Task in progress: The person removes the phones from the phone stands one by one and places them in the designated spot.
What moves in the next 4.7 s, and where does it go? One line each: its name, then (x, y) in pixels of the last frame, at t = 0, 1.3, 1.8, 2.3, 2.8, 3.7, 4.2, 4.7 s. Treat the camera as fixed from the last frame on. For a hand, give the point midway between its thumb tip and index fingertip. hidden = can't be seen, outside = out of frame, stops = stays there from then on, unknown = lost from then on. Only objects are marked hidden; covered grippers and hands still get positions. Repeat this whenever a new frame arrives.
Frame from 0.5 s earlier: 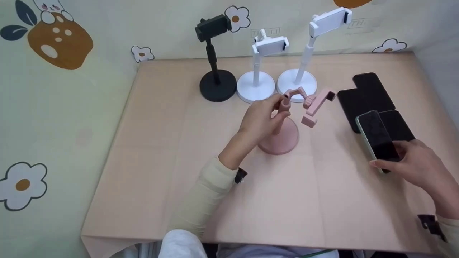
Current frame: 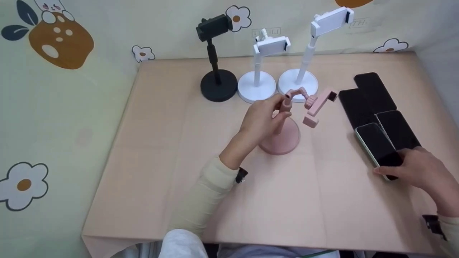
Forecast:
pink phone stand: (283, 119) (283, 118) (283, 118) (283, 118) (283, 118) (282, 118) (291, 116) (323, 92)
left hand: (287, 110) (287, 110) (287, 110) (287, 110) (281, 111) (267, 112) stops
right hand: (388, 166) (385, 166) (385, 167) (358, 141) (311, 122) (281, 112) (291, 104) (325, 76)

